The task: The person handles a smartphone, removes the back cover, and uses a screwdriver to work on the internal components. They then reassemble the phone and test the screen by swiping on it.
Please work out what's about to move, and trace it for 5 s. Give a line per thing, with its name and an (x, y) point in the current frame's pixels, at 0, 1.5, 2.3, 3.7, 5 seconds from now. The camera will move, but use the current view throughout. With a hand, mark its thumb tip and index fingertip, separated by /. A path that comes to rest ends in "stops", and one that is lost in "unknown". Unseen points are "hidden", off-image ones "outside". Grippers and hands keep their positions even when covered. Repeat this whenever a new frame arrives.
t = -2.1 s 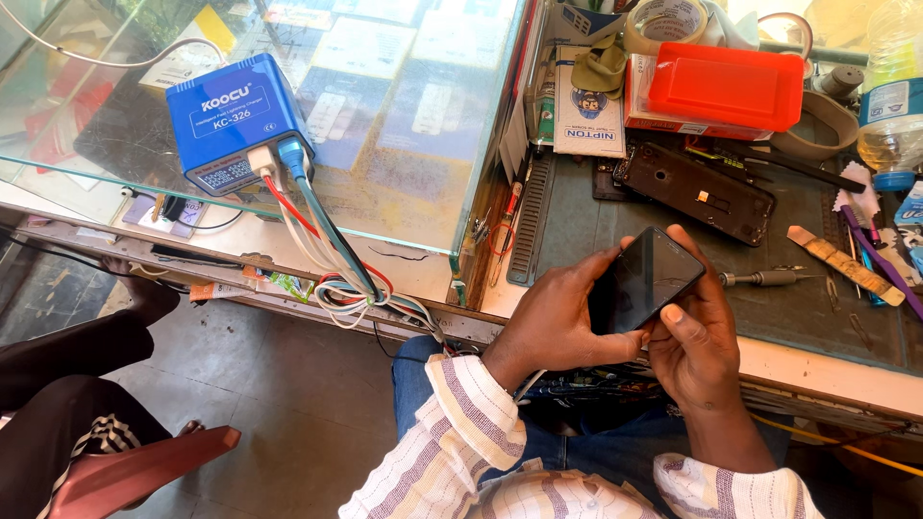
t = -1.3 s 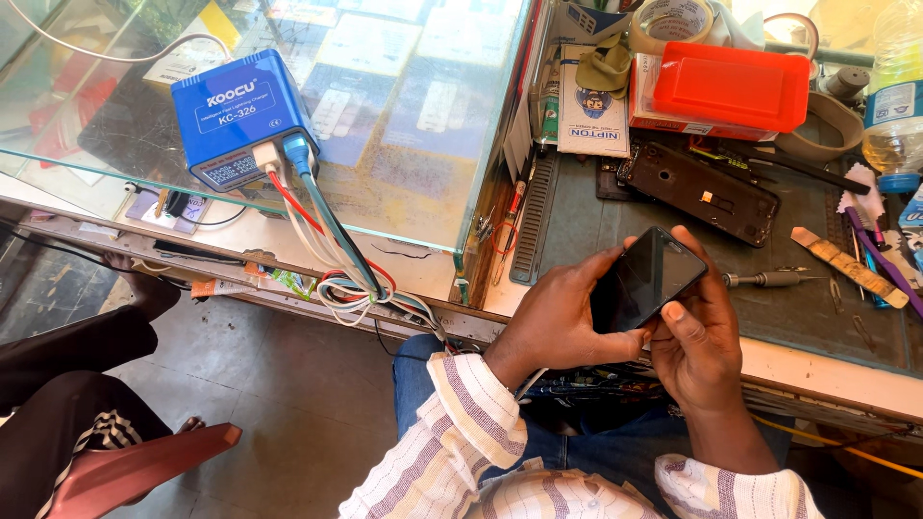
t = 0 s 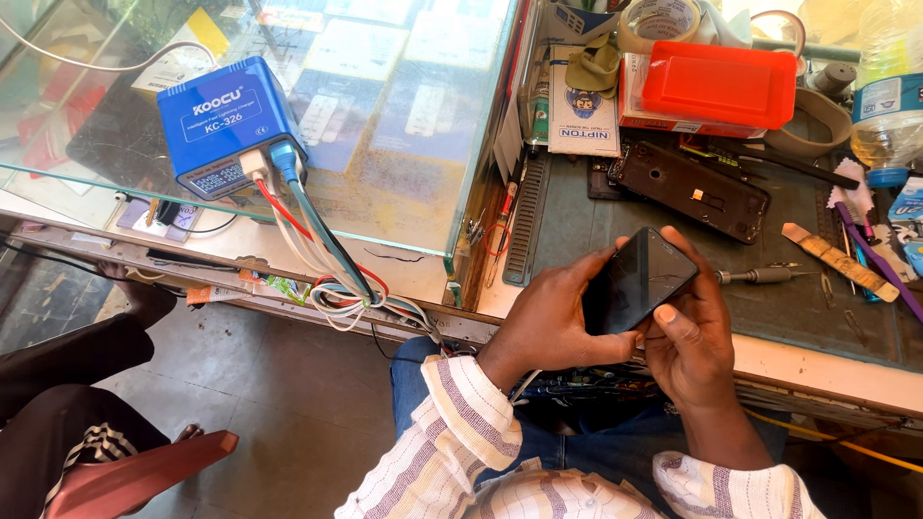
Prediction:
black smartphone with cracked screen: (637, 280) (557, 229) (579, 245) (580, 245) (588, 243)
left hand: (633, 346)/(622, 240) (553, 248)/(513, 175) (621, 268)/(573, 211) (621, 262)/(587, 236) (628, 268)/(580, 251)
right hand: (663, 308)/(668, 232) (582, 315)/(596, 251) (571, 340)/(619, 244) (570, 344)/(584, 273) (578, 343)/(587, 282)

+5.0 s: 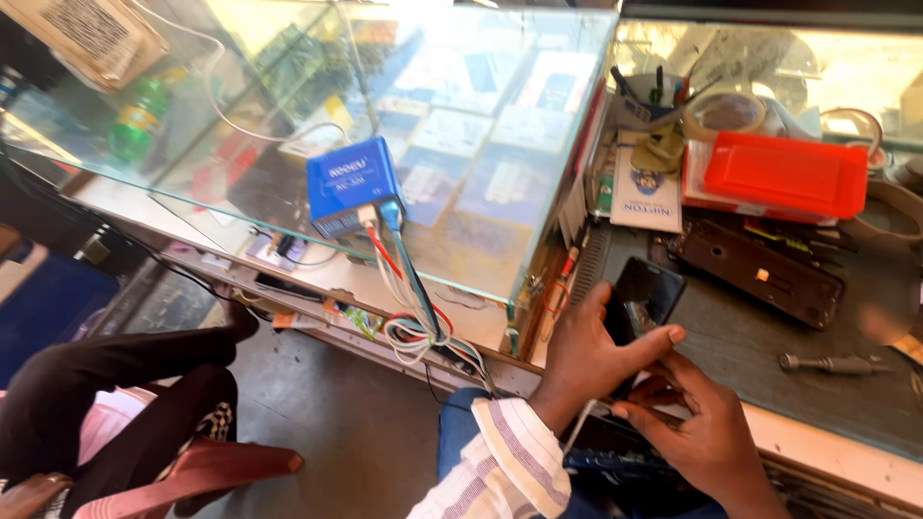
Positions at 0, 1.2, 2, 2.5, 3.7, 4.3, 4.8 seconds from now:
black smartphone with cracked screen: (640, 310) (637, 311) (635, 314) (632, 311) (628, 312) (624, 307) (613, 309)
left hand: (677, 336)/(631, 317) (666, 354)/(626, 276) (668, 353)/(628, 279) (660, 358)/(631, 276) (639, 337)/(618, 267) (617, 336)/(587, 261) (630, 354)/(598, 283)
right hand: (626, 407)/(640, 349) (629, 402)/(672, 313) (624, 401)/(672, 311) (633, 398)/(674, 307) (626, 399)/(667, 308) (628, 386)/(652, 312) (637, 380)/(636, 325)

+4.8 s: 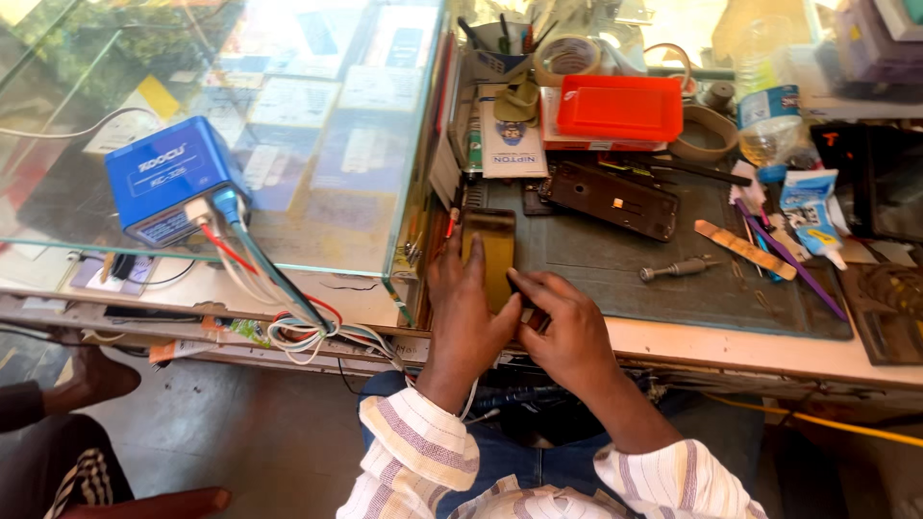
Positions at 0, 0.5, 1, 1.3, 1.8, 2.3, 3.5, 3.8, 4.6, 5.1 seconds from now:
black smartphone with cracked screen: (490, 259) (480, 255) (471, 257) stops
small metal screwdriver: (678, 268) (674, 274) (684, 270) (676, 270) (670, 262) (667, 259) (669, 262) (657, 264) (664, 272) (664, 267)
left hand: (514, 299)/(472, 237) (497, 290)/(479, 236) (524, 436)/(529, 392) (503, 452)/(507, 422) (518, 468)/(530, 435) (527, 466)/(534, 440) outside/(443, 472) outside outside outside
right hand: (524, 321)/(514, 270) (681, 285)/(667, 257) (682, 277)/(681, 260) (677, 280)/(678, 267) (673, 268)/(671, 261) (668, 250)/(664, 244) (673, 261)/(669, 257) (664, 276)/(662, 268) (668, 283)/(665, 265) (673, 278)/(667, 265)

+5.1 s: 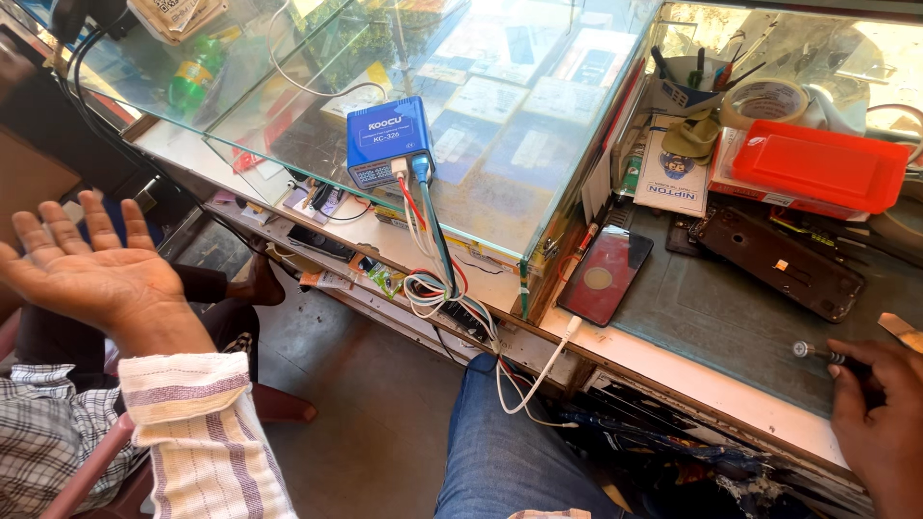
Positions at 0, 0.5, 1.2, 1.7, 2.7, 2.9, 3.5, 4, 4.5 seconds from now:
small metal screwdriver: (832, 356) (831, 347) (858, 363) outside (918, 464) (853, 406) (822, 397) (834, 396) outside
smartphone with exposed battery: hidden outside (100, 280) (267, 298) (855, 362) (805, 337) (769, 340) stops
left hand: (3, 261)/(15, 216) (15, 324)/(93, 278) (83, 299)/(118, 280) unknown
right hand: (841, 372)/(838, 354) (831, 340)/(828, 331) (857, 353)/(851, 340) (920, 387)/outside (860, 423)/(881, 396) (852, 397)/(833, 346) (813, 402)/(798, 345) (828, 406)/(805, 354) outside

